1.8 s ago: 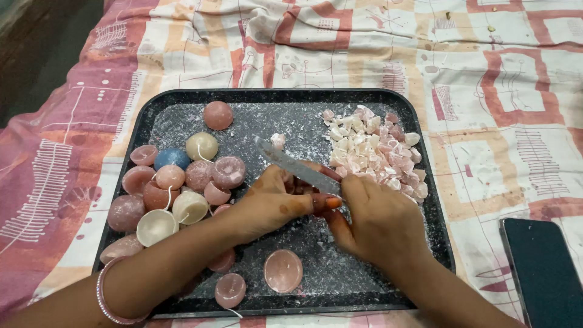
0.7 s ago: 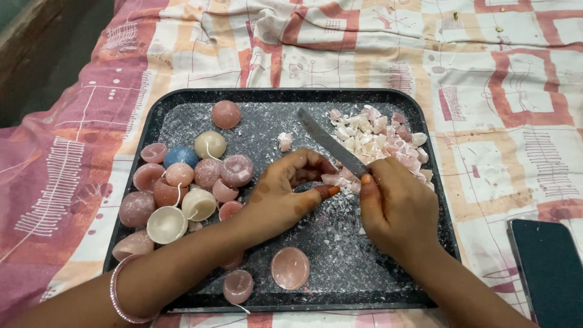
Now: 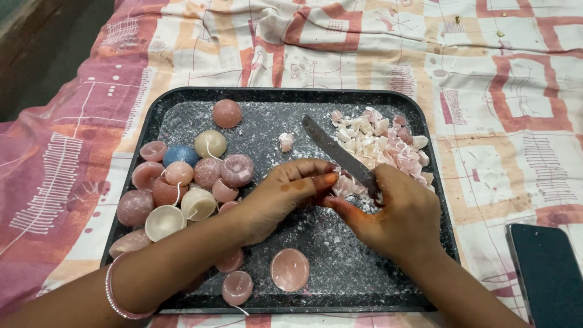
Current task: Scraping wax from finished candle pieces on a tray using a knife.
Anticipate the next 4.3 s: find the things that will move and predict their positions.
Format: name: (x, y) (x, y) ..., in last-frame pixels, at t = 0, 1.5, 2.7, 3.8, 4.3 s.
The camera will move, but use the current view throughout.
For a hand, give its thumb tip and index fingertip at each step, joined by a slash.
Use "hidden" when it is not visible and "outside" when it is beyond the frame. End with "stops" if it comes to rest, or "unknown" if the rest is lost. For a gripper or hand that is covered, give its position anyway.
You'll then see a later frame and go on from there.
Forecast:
steel knife with pale handle: (353, 168) (330, 187) (342, 170) (350, 166) (346, 175)
pink candle piece with wick: (343, 185) (345, 202) hidden (345, 183) (345, 188)
left hand: (328, 177)/(339, 175) (325, 199)/(332, 198) (330, 183)/(330, 177) (325, 179)/(337, 174) (343, 208)/(340, 183)
right hand: (327, 206)/(375, 199) (330, 214)/(355, 204) (347, 193)/(357, 182) (334, 203)/(373, 193) (342, 203)/(375, 194)

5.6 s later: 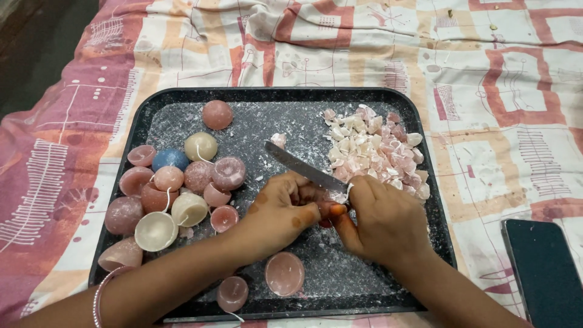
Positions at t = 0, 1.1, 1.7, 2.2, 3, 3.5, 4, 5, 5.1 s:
steel knife with pale handle: (328, 182) (328, 183) (328, 184) (323, 186) (321, 193) (321, 189) (326, 181) (353, 154) (351, 156)
left hand: (333, 210)/(332, 195) (331, 207)/(334, 204) (327, 202)/(334, 194) (333, 208)/(335, 206) (330, 213)/(326, 206) (338, 208)/(331, 205) (327, 198)/(333, 190) stops
right hand: (333, 205)/(359, 203) (328, 209)/(355, 200) (325, 202)/(357, 198) (328, 202)/(351, 203) (328, 210)/(353, 210) (328, 210)/(351, 205) (331, 206)/(353, 199) (365, 163)/(373, 183) (361, 172)/(378, 191)

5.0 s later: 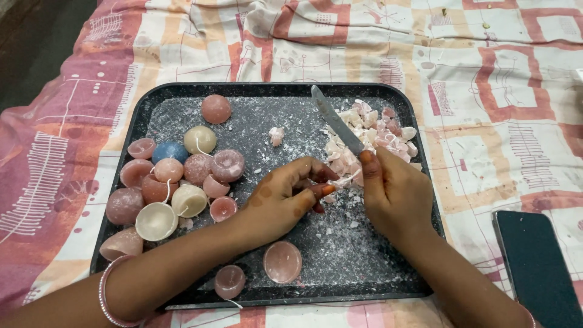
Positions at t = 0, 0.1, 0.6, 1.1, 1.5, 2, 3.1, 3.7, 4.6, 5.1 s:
steel knife with pale handle: (353, 144) (351, 146) (380, 143) (382, 150) (343, 187) (339, 210) (332, 198) (330, 213) (478, 112) (424, 132)
left hand: (327, 189)/(335, 182) (324, 189)/(334, 180) (317, 196)/(325, 172) (325, 187)/(334, 173) (313, 186)/(325, 169) (330, 189)/(343, 179) (333, 195)/(328, 186) (330, 205)/(343, 190) (331, 232)/(377, 203) (329, 196)/(332, 144)
right hand: (365, 153)/(373, 174) (361, 162)/(377, 181) (396, 146)/(405, 161) (363, 167)/(397, 138) (353, 200)/(343, 167) (352, 213)/(343, 194) (342, 210)/(338, 179) (351, 211)/(335, 181) (445, 128)/(427, 127) (404, 143)/(392, 137)

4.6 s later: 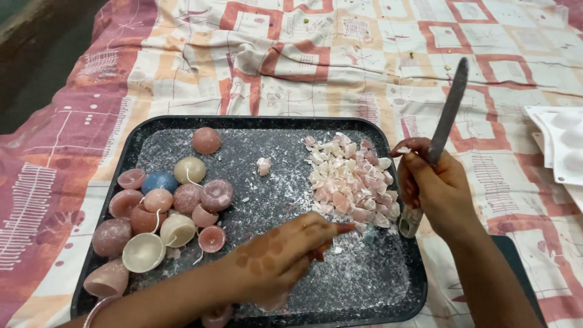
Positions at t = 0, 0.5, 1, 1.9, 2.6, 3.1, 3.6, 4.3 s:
steel knife with pale handle: (438, 142) (394, 159) (389, 159) (309, 198) (324, 213) (319, 209) (308, 201) (302, 213)
small pink-white wax chunk: (263, 166) (263, 166) (263, 166) (263, 166) (262, 168) (274, 178) (278, 189) (274, 194)
left hand: (310, 255)/(353, 226) (307, 220)/(310, 170) (324, 242)/(313, 242) (245, 155)/(247, 138) (262, 176)/(253, 160) (268, 186)/(267, 163) (279, 195)/(270, 176) (277, 199)/(269, 188)
right hand: (411, 155)/(396, 154) (376, 169)/(366, 163) (379, 167)/(365, 167) (333, 208)/(327, 191) (337, 223)/(341, 211) (320, 224)/(327, 209) (315, 235)/(314, 201) (307, 240)/(307, 202)

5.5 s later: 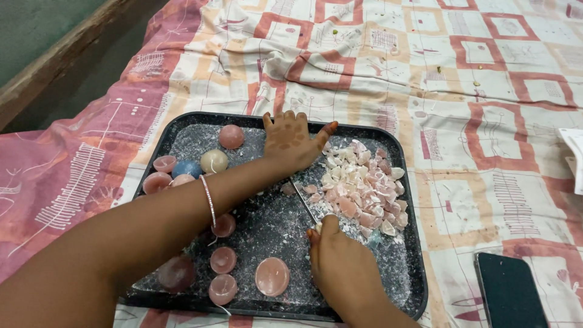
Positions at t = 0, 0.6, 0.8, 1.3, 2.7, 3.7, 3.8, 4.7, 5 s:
steel knife with pale handle: (311, 215) (310, 215) (308, 212) (308, 208) (340, 204) (345, 181) (338, 177) (315, 220) (353, 243)
flat pink wax shard: hidden hidden hidden hidden hidden hidden (331, 198) (302, 210) (294, 180)
left hand: (337, 125)/(300, 125) (337, 130)/(301, 126) (335, 127)/(302, 128) (327, 121)/(303, 123) (249, 109)/(238, 108) (255, 116)/(243, 116) (255, 115)/(244, 116) (257, 117)/(246, 120) (257, 119)/(246, 123)
right hand: (312, 231)/(328, 235) (311, 229)/(325, 236) (308, 227)/(324, 235) (311, 226)/(327, 234) (358, 212)/(362, 221) (347, 216)/(366, 187) (328, 212)/(345, 191) (324, 242)/(339, 229) (376, 264)/(378, 261)

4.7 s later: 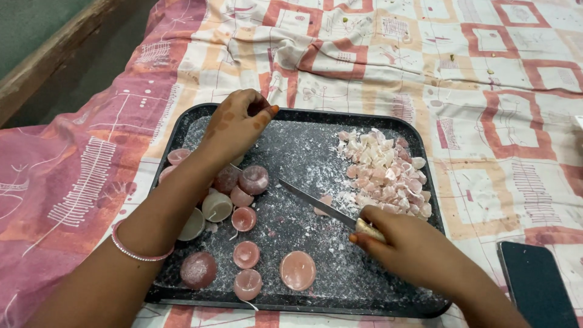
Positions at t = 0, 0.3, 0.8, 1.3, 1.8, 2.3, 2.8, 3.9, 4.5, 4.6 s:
steel knife with pale handle: (339, 216) (378, 239) (365, 178) (342, 195) (339, 199) (338, 200) (340, 201) (330, 203) stops
flat pink wax shard: (323, 205) (313, 175) stops
left hand: (275, 109)/(262, 112) (275, 111)/(262, 115) (276, 110)/(262, 113) (276, 111)/(261, 114) (276, 112)/(262, 115) (311, 104)/(295, 100) (348, 117)/(317, 109) (347, 120)/(316, 115) stops
right hand: (351, 239)/(363, 224) (404, 260)/(404, 257) (375, 204)/(375, 199) (351, 221)/(361, 209) (346, 222)/(361, 218) (344, 224)/(359, 225) (346, 224)/(361, 227) (339, 228)/(351, 231) (336, 226)/(349, 230) (334, 225)/(348, 228)

